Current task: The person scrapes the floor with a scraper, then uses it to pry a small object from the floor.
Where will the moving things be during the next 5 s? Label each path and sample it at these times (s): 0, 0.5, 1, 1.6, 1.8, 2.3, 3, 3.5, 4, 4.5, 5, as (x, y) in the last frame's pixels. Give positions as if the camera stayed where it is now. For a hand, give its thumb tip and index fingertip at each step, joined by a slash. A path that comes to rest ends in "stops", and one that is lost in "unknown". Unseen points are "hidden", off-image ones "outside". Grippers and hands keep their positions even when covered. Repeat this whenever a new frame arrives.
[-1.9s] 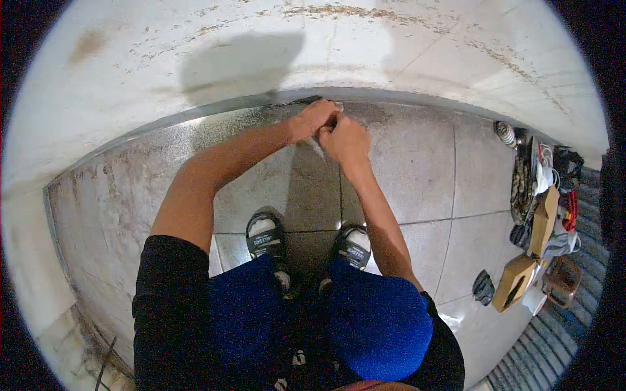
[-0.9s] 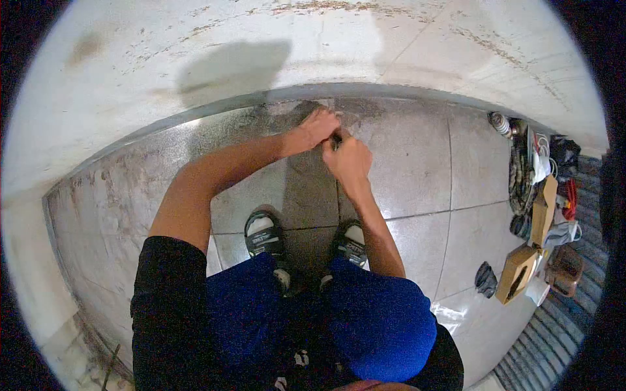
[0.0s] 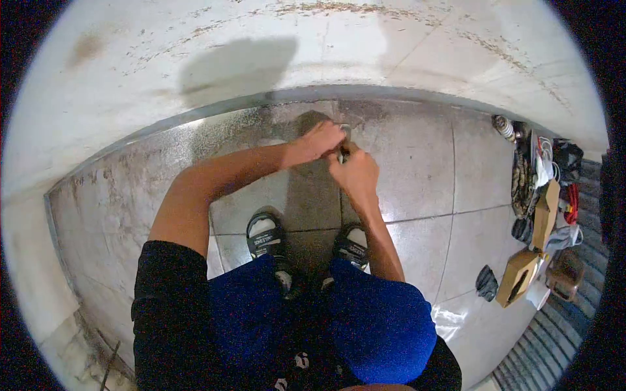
metal scraper with dark handle: (343, 148) (342, 131) (341, 127) (341, 141) (342, 126) (341, 140) (342, 124) (345, 142) (346, 129) (344, 122) (343, 137)
left hand: (333, 141)/(334, 137) (334, 131)/(332, 126) (332, 128)/(332, 124) (332, 134)/(332, 129) (335, 123)/(330, 119) (331, 136)/(329, 134) (333, 120)/(333, 119) (334, 137)/(334, 132) (338, 126)/(336, 123) (338, 118)/(339, 115) (334, 127)/(334, 124)
right hand: (335, 149)/(343, 149) (336, 140)/(345, 137) (336, 134)/(343, 132) (334, 145)/(341, 141) (337, 132)/(343, 128) (335, 147)/(341, 144) (336, 130)/(343, 127) (338, 146)/(345, 142) (340, 135)/(347, 130) (338, 128)/(346, 127) (336, 142)/(345, 136)

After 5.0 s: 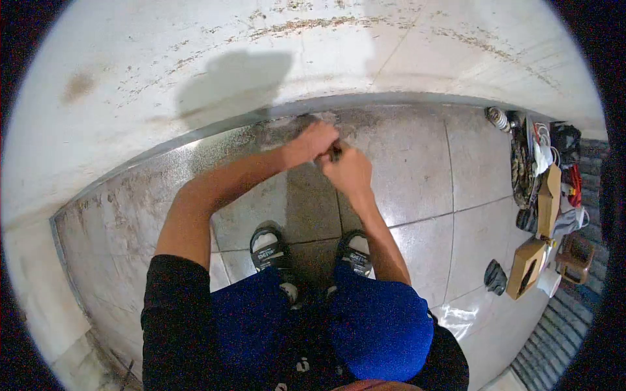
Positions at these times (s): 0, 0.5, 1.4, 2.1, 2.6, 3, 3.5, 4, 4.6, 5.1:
metal scraper with dark handle: (335, 148) (333, 146) (341, 161) (348, 160) (348, 161) (344, 158) (341, 138) (340, 149) (335, 130) (339, 151)
left hand: (327, 138)/(326, 135) (326, 138)/(325, 136) (307, 176)/(305, 168) (321, 179)/(328, 156) (341, 162)/(345, 159) (336, 159)/(338, 158) (340, 143)/(343, 138) (336, 146)/(339, 141) (336, 130)/(338, 127) (336, 149)/(337, 145)
right hand: (328, 153)/(336, 147) (324, 152)/(334, 145) (347, 186)/(350, 165) (354, 180)/(359, 166) (347, 172)/(352, 169) (344, 163)/(348, 161) (341, 148)/(344, 146) (337, 155)/(342, 154) (331, 141)/(339, 141) (336, 152)/(342, 150)

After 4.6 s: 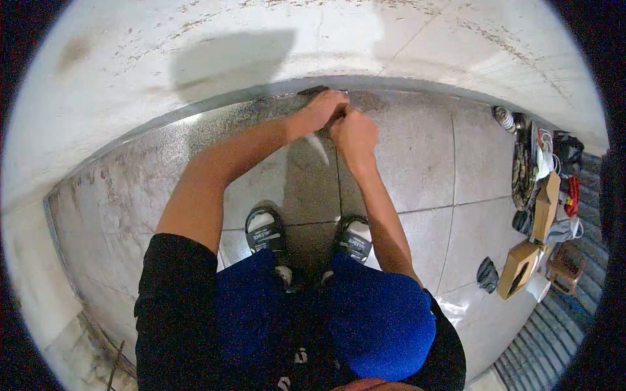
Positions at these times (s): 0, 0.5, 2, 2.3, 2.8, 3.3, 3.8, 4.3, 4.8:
metal scraper with dark handle: (343, 110) (346, 132) (354, 131) (350, 125) (349, 140) (347, 164) (348, 138) (345, 139) (344, 145)
left hand: (345, 111)/(346, 107) (342, 130)/(343, 127) (270, 186)/(271, 174) (293, 177)/(293, 162) (333, 144)/(343, 121) (339, 161)/(348, 145) (346, 142)/(350, 135) (343, 143)/(346, 137) (345, 137)/(340, 138)
right hand: (339, 121)/(347, 122) (344, 133)/(350, 131) (359, 142)/(361, 137) (353, 137)/(358, 139) (348, 153)/(353, 143) (347, 179)/(352, 169) (349, 149)/(353, 145) (341, 152)/(349, 150) (341, 155)/(344, 149)

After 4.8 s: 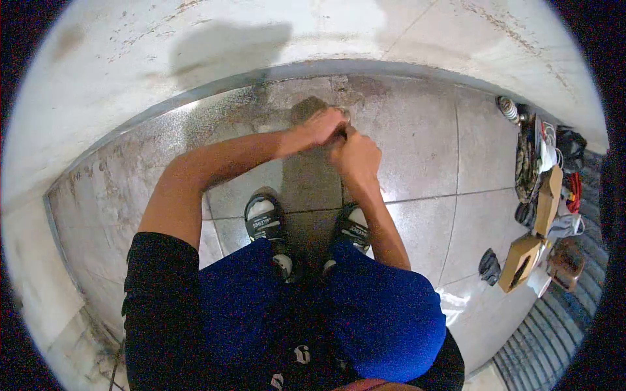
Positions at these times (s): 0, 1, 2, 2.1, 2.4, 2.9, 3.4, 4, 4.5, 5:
metal scraper with dark handle: (345, 130) (342, 104) (338, 101) (338, 96) (339, 102) (333, 109) (335, 123) (341, 107) (341, 111) (343, 114)
left hand: (346, 122)/(341, 123) (340, 106)/(343, 101) (341, 101)/(343, 100) (341, 99)/(342, 96) (339, 103)/(338, 102) (334, 109)/(334, 104) (331, 117)/(329, 113) (336, 113)/(341, 105) (340, 115)/(341, 109) (340, 115)/(344, 104)
right hand: (342, 140)/(345, 134) (336, 114)/(346, 113) (335, 115)/(340, 109) (333, 105)/(343, 106) (337, 117)/(343, 112) (333, 121)/(336, 115) (335, 129)/(337, 124) (339, 117)/(346, 114) stops

